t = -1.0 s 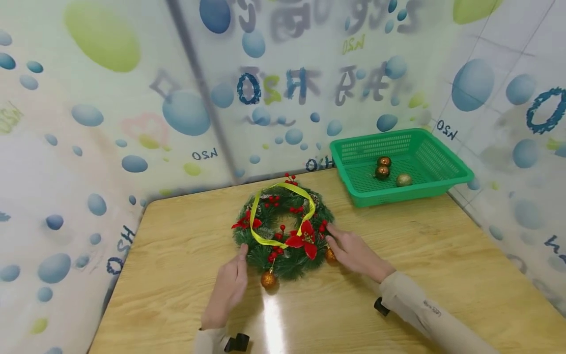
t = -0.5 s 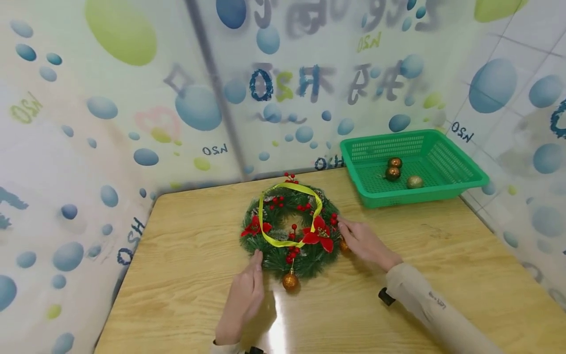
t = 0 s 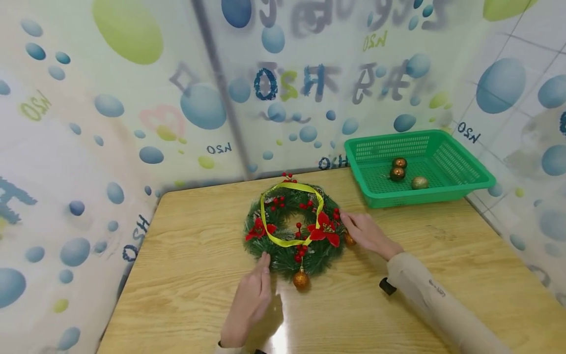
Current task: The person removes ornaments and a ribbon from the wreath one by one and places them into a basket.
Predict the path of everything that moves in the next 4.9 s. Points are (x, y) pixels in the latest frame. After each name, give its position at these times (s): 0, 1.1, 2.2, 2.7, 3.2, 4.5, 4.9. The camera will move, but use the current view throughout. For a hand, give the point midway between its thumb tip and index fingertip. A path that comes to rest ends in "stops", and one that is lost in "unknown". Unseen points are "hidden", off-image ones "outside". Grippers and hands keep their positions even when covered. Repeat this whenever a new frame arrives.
orange-gold ball ornament: (349, 239) (354, 233) (350, 221) (346, 214) (345, 210) (381, 177) (393, 170)
right hand: (334, 214) (345, 232) (340, 221) (336, 215) (335, 210) (373, 176) (385, 170)

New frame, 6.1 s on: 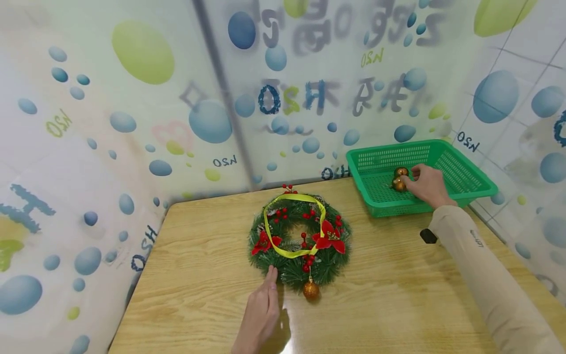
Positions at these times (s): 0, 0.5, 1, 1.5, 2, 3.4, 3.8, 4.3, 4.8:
orange-gold ball ornament: (400, 184) (365, 175) stops
orange-gold ball ornament: (311, 290) (311, 290) (311, 290) (311, 290) (311, 290) (313, 288) (322, 284) (335, 277) (340, 275)
right hand: (403, 174) (402, 177) (392, 183) (377, 192) (363, 208) (336, 246) (334, 241) (335, 230) (337, 224)

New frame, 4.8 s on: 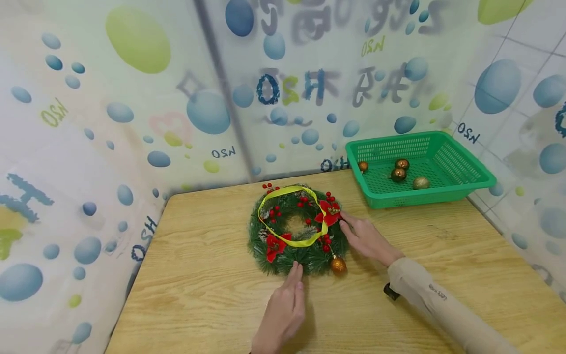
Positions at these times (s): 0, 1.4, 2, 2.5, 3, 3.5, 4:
orange-gold ball ornament: (338, 265) (337, 265) (341, 257) (345, 249) (347, 244) (347, 240) (349, 240)
yellow ribbon: (293, 243) (293, 242) (295, 239) (298, 237) stops
left hand: (295, 274) (249, 241) (252, 244) (255, 248) (257, 250) unknown
right hand: (335, 216) (332, 243) (333, 233) (334, 225) (333, 221) (334, 218) (343, 233)

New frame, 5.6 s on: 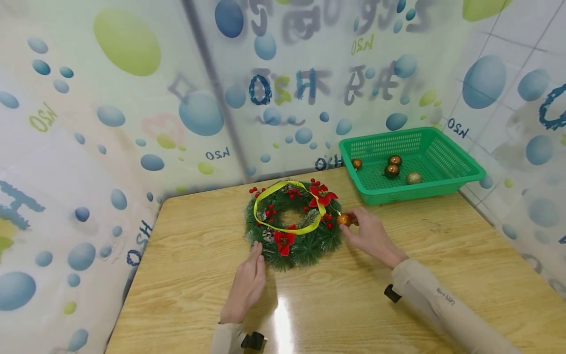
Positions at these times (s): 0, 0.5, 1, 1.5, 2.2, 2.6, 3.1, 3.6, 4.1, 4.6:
orange-gold ball ornament: (345, 220) (351, 200) (365, 183) (379, 174) (403, 162) (404, 163) (406, 163) (385, 182) stops
right hand: (338, 221) (346, 199) (359, 182) (370, 175) (393, 165) (395, 167) (397, 166) (393, 165) (377, 165) (352, 167)

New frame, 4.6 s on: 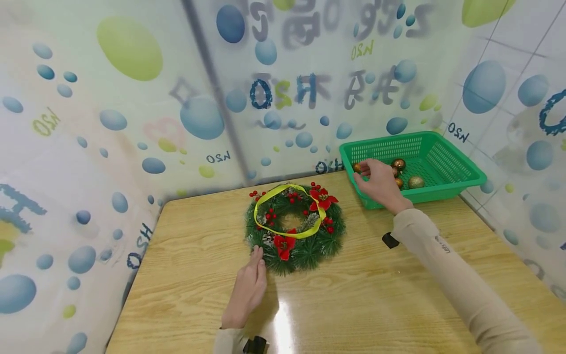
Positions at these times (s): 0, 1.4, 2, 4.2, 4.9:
yellow ribbon: (296, 236) (296, 236) (266, 225) (339, 138) (386, 110)
right hand: (352, 170) (268, 214) (258, 230) (345, 133) (399, 97)

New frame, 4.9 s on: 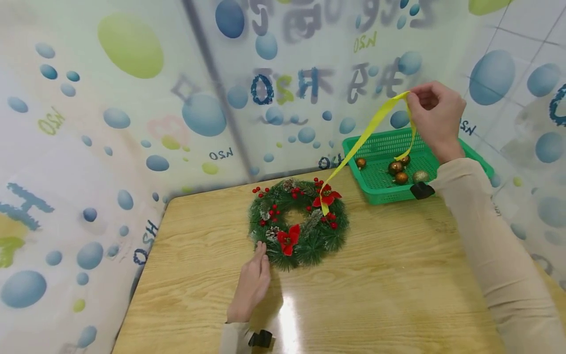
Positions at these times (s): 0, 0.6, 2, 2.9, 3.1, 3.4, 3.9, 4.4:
yellow ribbon: (389, 104) (433, 103) (433, 117) (435, 178) (435, 178) (440, 179) (443, 177) (431, 156)
right hand: (403, 91) (450, 77) (433, 113) (435, 162) (438, 167) (441, 175) (443, 179) (429, 156)

